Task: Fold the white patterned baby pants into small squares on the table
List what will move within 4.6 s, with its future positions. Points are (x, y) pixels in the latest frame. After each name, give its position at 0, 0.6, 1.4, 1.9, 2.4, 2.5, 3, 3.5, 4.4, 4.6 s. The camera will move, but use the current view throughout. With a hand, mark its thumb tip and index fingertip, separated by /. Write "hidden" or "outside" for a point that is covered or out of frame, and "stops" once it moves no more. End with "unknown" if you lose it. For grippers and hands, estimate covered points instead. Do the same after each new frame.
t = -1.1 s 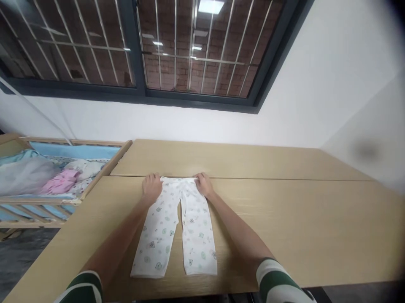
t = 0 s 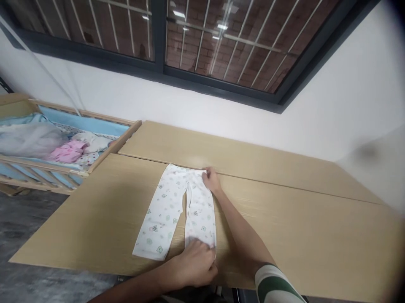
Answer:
white patterned baby pants: (179, 210) (166, 207) (162, 213) (162, 212) (164, 201) (164, 200) (159, 209) (182, 209) (185, 218) (186, 208)
left hand: (214, 263)/(211, 260) (155, 245)/(149, 260) (132, 252)/(131, 262) (129, 247)/(128, 258) (148, 264)/(151, 245) (148, 265)/(154, 244) (146, 261)/(158, 242) (172, 264)/(180, 249) (173, 250)/(175, 251) (176, 191)/(172, 198)
right hand: (205, 172)/(205, 169) (175, 162)/(178, 160) (178, 162)/(176, 160) (176, 163)/(173, 163) (135, 243)/(124, 229) (140, 231)/(131, 217) (169, 166)/(168, 157) (179, 164)/(180, 160) (202, 249)/(191, 238) (196, 192)/(195, 186)

